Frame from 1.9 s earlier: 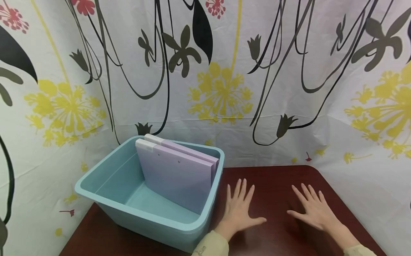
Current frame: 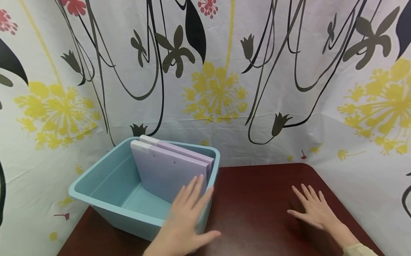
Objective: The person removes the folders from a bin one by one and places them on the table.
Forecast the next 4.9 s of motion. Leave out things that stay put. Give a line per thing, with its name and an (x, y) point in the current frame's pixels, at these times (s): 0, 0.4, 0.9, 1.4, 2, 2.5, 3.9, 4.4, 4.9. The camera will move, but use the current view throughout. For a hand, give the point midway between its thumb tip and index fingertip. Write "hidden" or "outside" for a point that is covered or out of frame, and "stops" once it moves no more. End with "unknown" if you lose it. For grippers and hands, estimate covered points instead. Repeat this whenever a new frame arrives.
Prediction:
left hand: (221, 210) (177, 199) (132, 195) (102, 193) (86, 193) stops

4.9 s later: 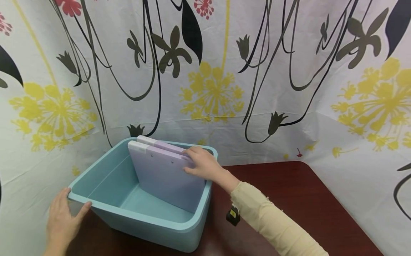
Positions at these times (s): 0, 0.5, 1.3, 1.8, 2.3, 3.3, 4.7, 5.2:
lilac plastic folder: (168, 177) (167, 177) (165, 173) (167, 150) (179, 129) (237, 114) (255, 168) (249, 183)
right hand: (186, 162) (183, 165) (186, 158) (200, 144) (225, 134) (293, 134) (300, 181) (290, 190)

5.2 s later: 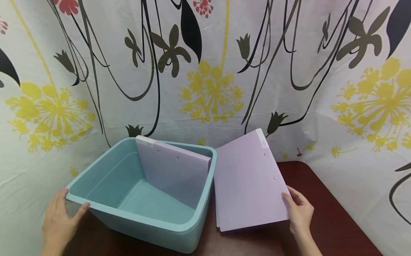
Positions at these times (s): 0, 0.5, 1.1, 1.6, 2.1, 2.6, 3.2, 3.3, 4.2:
lilac plastic folder: (249, 183) (243, 198) (243, 199) (245, 200) (239, 201) stops
right hand: (289, 191) (280, 200) (279, 205) (281, 198) (257, 165) (223, 149) (198, 151) (197, 152) (191, 157)

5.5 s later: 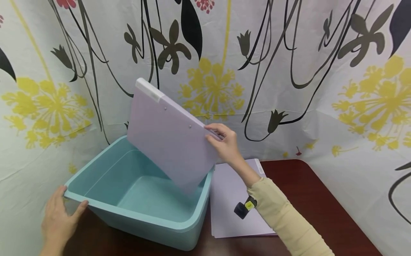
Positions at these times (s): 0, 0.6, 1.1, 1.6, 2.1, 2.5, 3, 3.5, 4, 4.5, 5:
lilac plastic folder: (173, 138) (196, 111) (227, 101) (258, 105) (288, 123) (298, 142) (298, 162) (302, 175) (303, 186) (303, 192) (302, 194)
right hand: (210, 132) (245, 123) (283, 123) (315, 132) (345, 149) (354, 166) (349, 179) (349, 187) (349, 193) (348, 199) (346, 206)

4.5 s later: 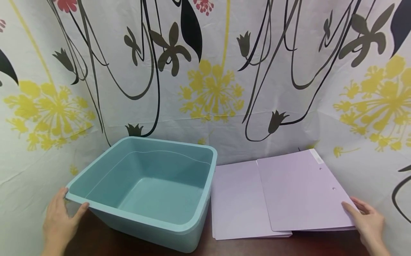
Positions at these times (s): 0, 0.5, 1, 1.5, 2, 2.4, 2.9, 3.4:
left hand: (79, 194) (79, 194) (80, 194) (79, 195) (77, 195) (104, 190) (161, 195) (217, 209)
right hand: (350, 200) (348, 207) (350, 207) (350, 200) (339, 199) (337, 200) (333, 199) (330, 197)

